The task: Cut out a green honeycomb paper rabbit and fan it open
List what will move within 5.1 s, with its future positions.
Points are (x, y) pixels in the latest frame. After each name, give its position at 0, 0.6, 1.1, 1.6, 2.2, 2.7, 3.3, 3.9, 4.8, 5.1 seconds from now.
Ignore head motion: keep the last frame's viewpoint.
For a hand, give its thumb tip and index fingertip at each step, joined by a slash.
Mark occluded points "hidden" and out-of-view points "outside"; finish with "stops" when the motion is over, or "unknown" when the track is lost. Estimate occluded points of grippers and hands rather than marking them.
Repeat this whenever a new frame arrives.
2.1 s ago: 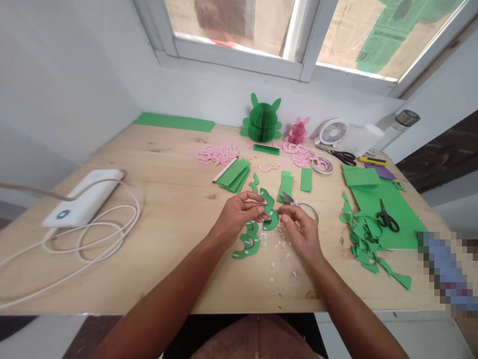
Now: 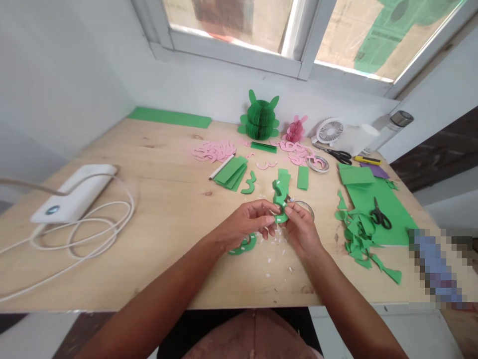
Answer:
green wavy paper cutout: (280, 201) (279, 203) (279, 202) (280, 201) (281, 201) (284, 203) (279, 209) (268, 207) (268, 210) (266, 213)
left hand: (278, 220)/(279, 215) (277, 223)/(281, 218) (276, 221)/(279, 217) (278, 218)/(277, 214) (280, 220)/(273, 214) (278, 220)/(274, 214) (272, 210)/(275, 206) (269, 208)/(263, 205) (264, 203)/(261, 196) (261, 203)/(257, 198)
right hand: (285, 208)/(284, 213) (285, 210)/(283, 214) (282, 211)/(280, 213) (279, 211)/(277, 208) (286, 208)/(280, 211) (287, 214)/(281, 211) (281, 221)/(276, 218) (279, 216)/(272, 218) (272, 219)/(274, 227) (270, 221)/(272, 230)

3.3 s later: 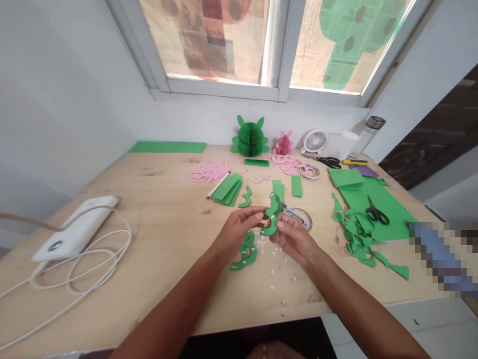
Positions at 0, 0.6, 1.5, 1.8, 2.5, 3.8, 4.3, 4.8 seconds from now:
green wavy paper cutout: (273, 214) (263, 214) (263, 217) (261, 220) (258, 224) (264, 221) (267, 222) (270, 217)
left hand: (266, 216)/(270, 212) (263, 214)/(258, 212) (258, 210)/(255, 204) (255, 210)/(252, 207) (251, 207)/(247, 210) (264, 213)/(262, 212) (268, 220)/(264, 219) (270, 222)/(268, 216)
right hand: (276, 225)/(272, 223) (274, 221)/(268, 225) (269, 225)/(272, 234) (267, 228)/(271, 237) (265, 231)/(270, 240) (268, 227)/(268, 231) (273, 220)/(272, 232) (271, 223)/(274, 228)

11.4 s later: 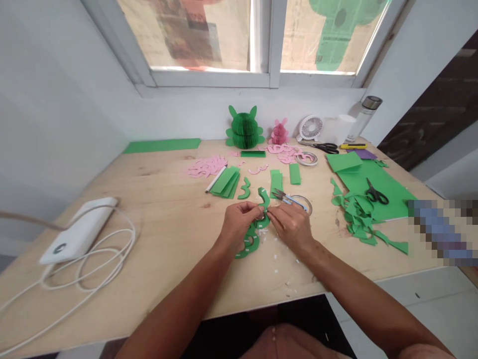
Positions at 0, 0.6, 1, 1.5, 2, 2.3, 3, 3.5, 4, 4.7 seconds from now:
green wavy paper cutout: (264, 206) (265, 208) (267, 209) (265, 208) (266, 209) (267, 208) (267, 206) (260, 198) (268, 202) (267, 201)
left hand: (267, 209)/(263, 213) (268, 210)/(264, 215) (270, 211)/(265, 216) (267, 210)/(263, 215) (268, 211)/(264, 216) (268, 209)/(263, 214) (269, 208)/(264, 211) (262, 201)/(256, 202) (268, 207)/(266, 208) (268, 204)/(263, 206)
right hand: (270, 213)/(268, 216) (270, 214)/(269, 221) (274, 212)/(272, 219) (270, 213)/(267, 216) (271, 213)/(271, 220) (275, 209)/(273, 213) (274, 209)/(273, 212) (274, 211)/(277, 219) (273, 207)/(273, 206) (272, 207)/(271, 209)

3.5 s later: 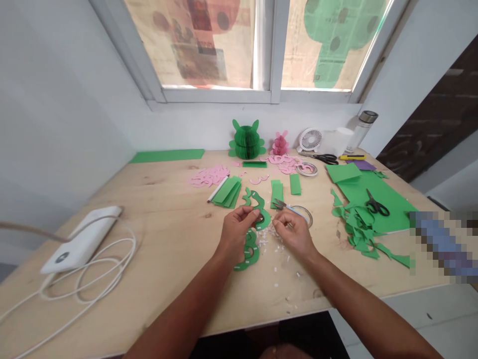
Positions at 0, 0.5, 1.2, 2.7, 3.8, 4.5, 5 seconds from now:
green wavy paper cutout: (261, 208) (269, 212) (267, 212) (270, 209) (273, 203) stops
left hand: (262, 211)/(256, 212) (268, 218)/(266, 219) (268, 215)/(264, 216) (274, 227)/(276, 223) (274, 228)/(276, 215) (272, 221)/(271, 212) (270, 220)/(271, 225)
right hand: (275, 222)/(278, 230) (274, 218)/(274, 216) (272, 218)/(271, 220) (278, 218)/(275, 222) (279, 218)/(275, 215) (277, 216)/(276, 214) (275, 218)/(277, 220)

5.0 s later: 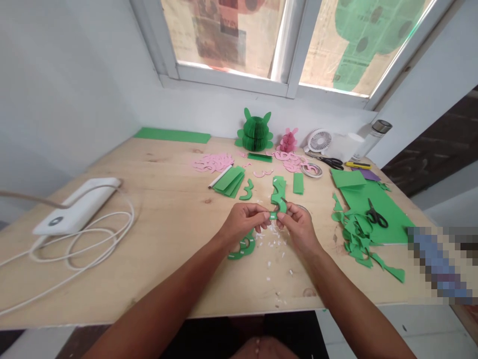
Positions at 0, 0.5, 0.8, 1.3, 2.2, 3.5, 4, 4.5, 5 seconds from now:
green wavy paper cutout: (278, 198) (273, 204) (272, 204) (262, 195) (266, 199) (265, 199) (263, 197) (265, 199) (267, 200)
right hand: (277, 214)/(278, 216) (274, 217)/(276, 219) (273, 218)/(275, 220) (281, 210)/(280, 210) (273, 219)/(272, 224) stops

